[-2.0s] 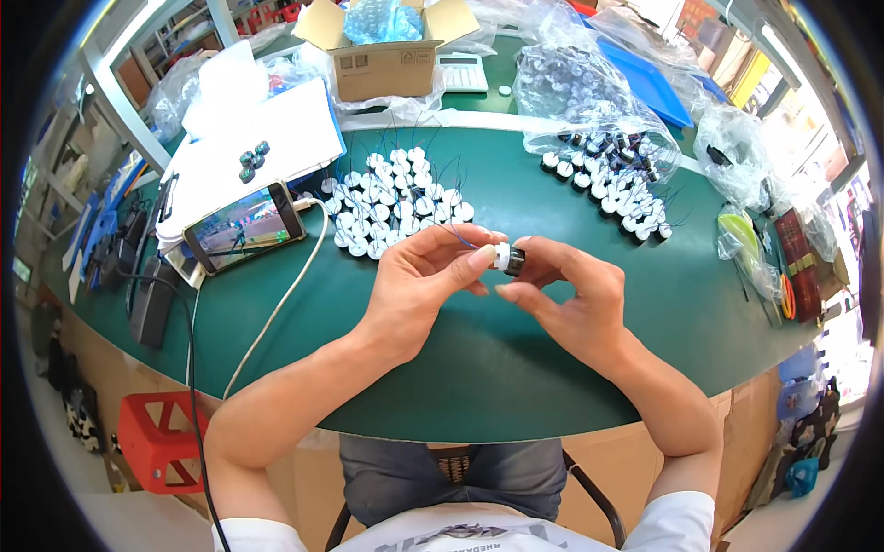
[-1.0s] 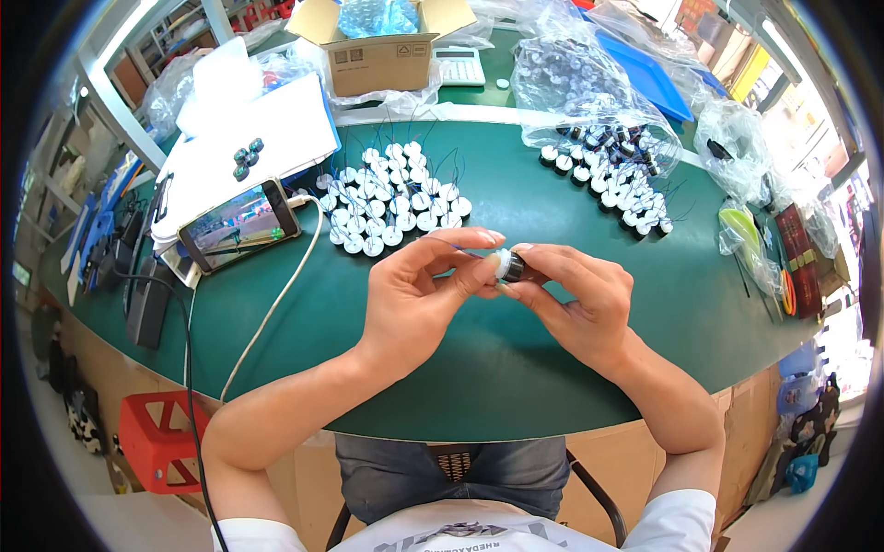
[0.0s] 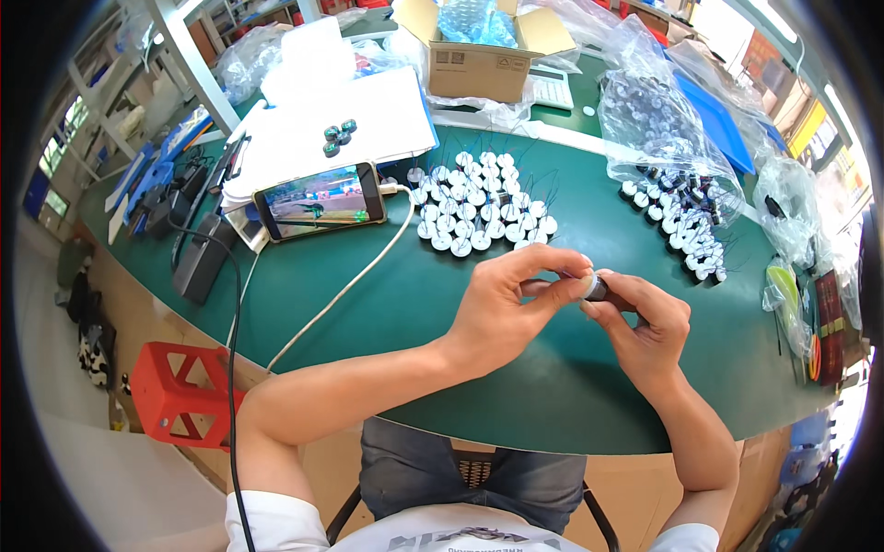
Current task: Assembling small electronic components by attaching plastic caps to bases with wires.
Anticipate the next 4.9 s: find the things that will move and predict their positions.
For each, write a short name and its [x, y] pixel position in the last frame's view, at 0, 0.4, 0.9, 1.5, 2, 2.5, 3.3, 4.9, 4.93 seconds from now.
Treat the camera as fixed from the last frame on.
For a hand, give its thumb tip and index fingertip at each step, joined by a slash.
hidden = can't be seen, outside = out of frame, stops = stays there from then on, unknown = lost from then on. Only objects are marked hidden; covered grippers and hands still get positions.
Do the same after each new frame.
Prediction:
white-capped black component with wires: [593, 286] [591, 286] [597, 284] [594, 284] [597, 287] [596, 288] [590, 278] [529, 265] [529, 265]
left hand: [575, 290]/[583, 267] [574, 293]/[584, 274] [583, 287]/[586, 257] [585, 284]/[586, 253] [587, 285]/[586, 250] [585, 290]/[587, 252] [583, 299]/[585, 234] [570, 348]/[593, 336] [570, 350]/[592, 337]
right hand: [587, 304]/[600, 274] [587, 306]/[595, 273] [590, 303]/[607, 266] [587, 303]/[605, 271] [592, 299]/[607, 278] [589, 302]/[603, 280] [590, 293]/[619, 247] [726, 211]/[706, 229] [725, 211]/[706, 230]

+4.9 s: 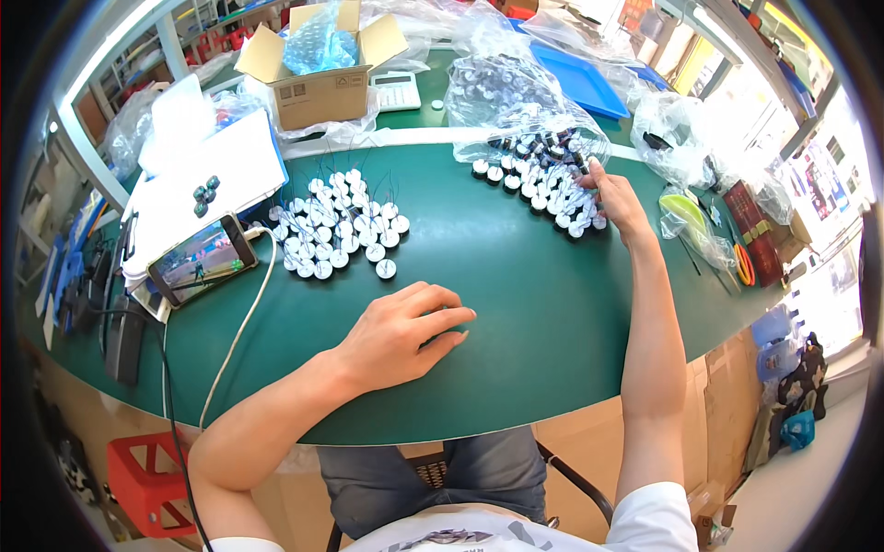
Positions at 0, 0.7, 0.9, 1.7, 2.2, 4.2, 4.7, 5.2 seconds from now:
left hand: [453, 336]/[468, 318] [456, 340]/[469, 321] [454, 339]/[465, 321] [469, 339]/[476, 321] [465, 325]/[472, 308] [441, 277]/[438, 242] [433, 270]/[425, 222] [431, 265]/[415, 213]
right hand: [591, 158]/[579, 182] [583, 153]/[564, 176] [569, 154]/[554, 168] [574, 153]/[543, 164] [638, 215]/[636, 211] [441, 287]/[441, 259] [443, 289]/[449, 258] [439, 282]/[440, 256]

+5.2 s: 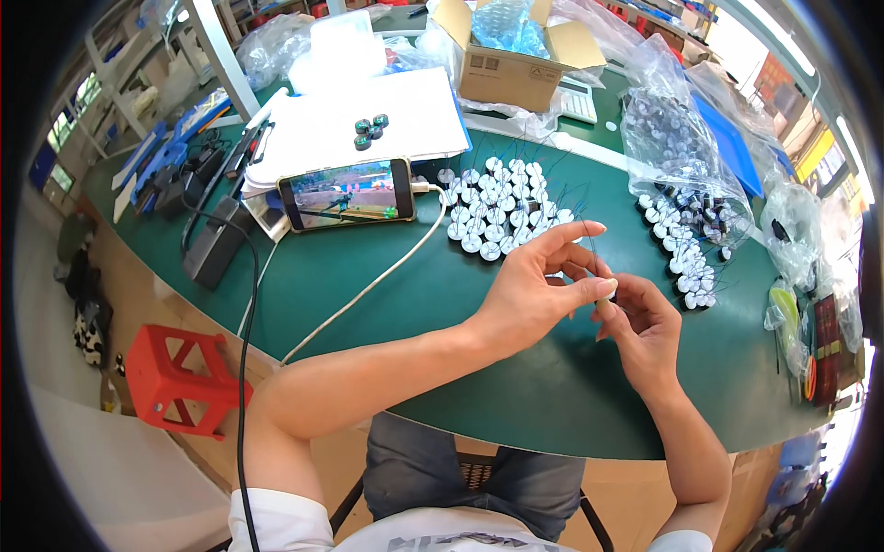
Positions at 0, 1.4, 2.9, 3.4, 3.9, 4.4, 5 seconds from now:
left hand: [608, 288]/[601, 233] [602, 283]/[599, 248] [593, 279]/[587, 236] [594, 279]/[590, 235] [594, 283]/[589, 241] [601, 292]/[605, 263] [602, 296]/[618, 276]

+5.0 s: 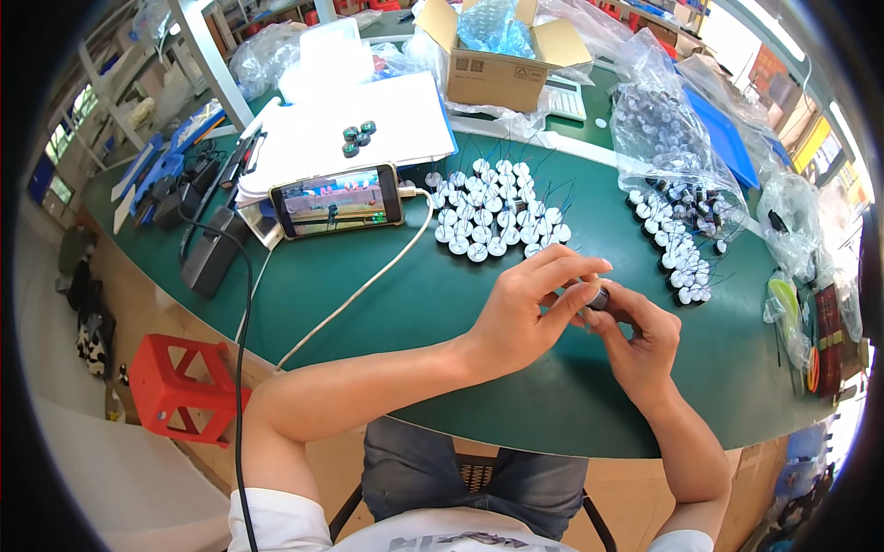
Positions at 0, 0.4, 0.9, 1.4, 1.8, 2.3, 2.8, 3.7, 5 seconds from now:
white-capped black component with wires: [597, 297] [599, 303] [598, 297] [597, 278] [598, 285] [599, 291] [603, 299] hidden [547, 245]
left hand: [590, 291]/[606, 271] [591, 300]/[607, 262] [591, 290]/[599, 249] [571, 264]/[567, 204] [584, 280]/[575, 214] [593, 287]/[592, 242] [595, 302]/[601, 262] [567, 295]/[585, 267] [592, 350]/[601, 307]
right hand: [590, 312]/[601, 282] [590, 315]/[600, 282] [586, 310]/[599, 275] [599, 295]/[592, 277] [627, 278]/[581, 298] [625, 278]/[569, 287] [627, 280]/[573, 321] [700, 225]/[678, 239] [684, 294]/[698, 282]

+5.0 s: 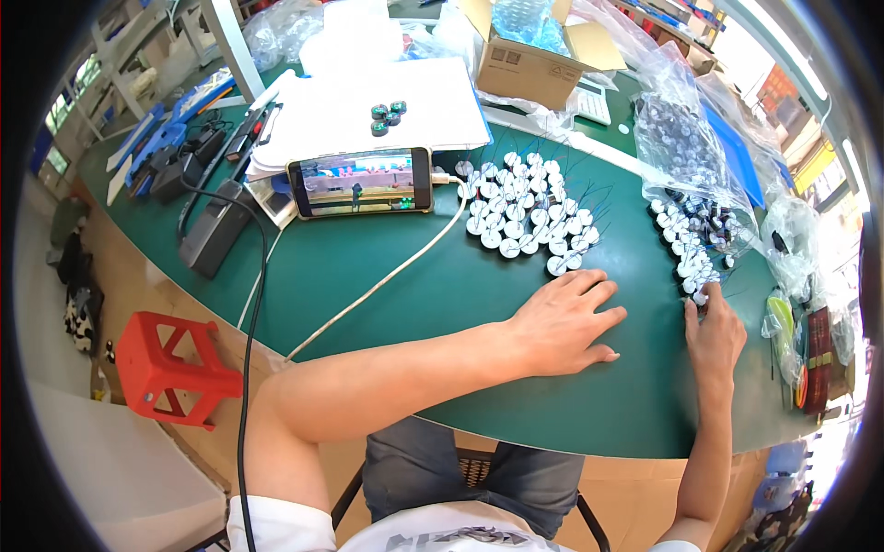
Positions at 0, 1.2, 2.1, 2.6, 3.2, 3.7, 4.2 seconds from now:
white-capped black component with wires: [699, 299] [623, 302] [626, 298] [624, 298] stops
left hand: [609, 353]/[620, 311] [628, 294]/[623, 285] [629, 287]/[628, 282] [622, 288]/[624, 284] [618, 287]/[619, 280] [613, 289]/[615, 271] [616, 294]/[615, 276]
right hand: [693, 304]/[707, 293] [616, 314]/[625, 281] [613, 316]/[630, 280] [613, 315]/[643, 279] [615, 313]/[636, 286] [619, 310]/[638, 289] [621, 311]/[645, 291]

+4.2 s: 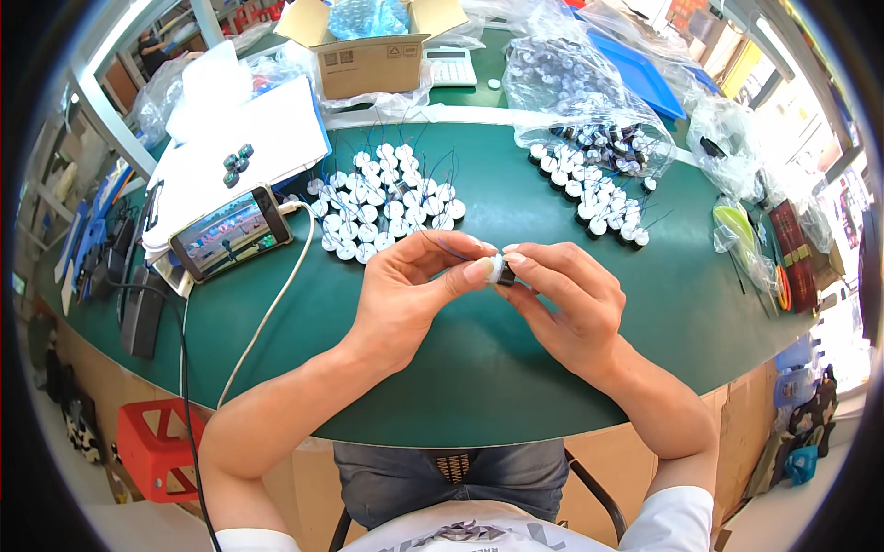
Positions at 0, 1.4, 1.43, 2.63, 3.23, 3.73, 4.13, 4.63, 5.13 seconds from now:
white-capped black component with wires: [500, 269] [498, 260] [498, 259] [451, 230] [451, 230] [451, 230] [451, 230] [451, 230] hidden
white-capped black component with wires: hidden hidden hidden hidden hidden [599, 226] [608, 227] [504, 290] [494, 269]
left hand: [480, 269]/[478, 249] [456, 248]/[463, 213] [454, 249]/[462, 210] [524, 345]/[534, 293] [506, 323]/[507, 264] [514, 325]/[510, 274] unknown
right hand: [504, 283]/[515, 256] [500, 279]/[504, 239] [499, 279]/[504, 240] [520, 252]/[515, 209] [613, 200]/[627, 168] [585, 249]/[596, 184] [600, 227]/[604, 168] [507, 296]/[498, 236] [502, 283]/[548, 198]

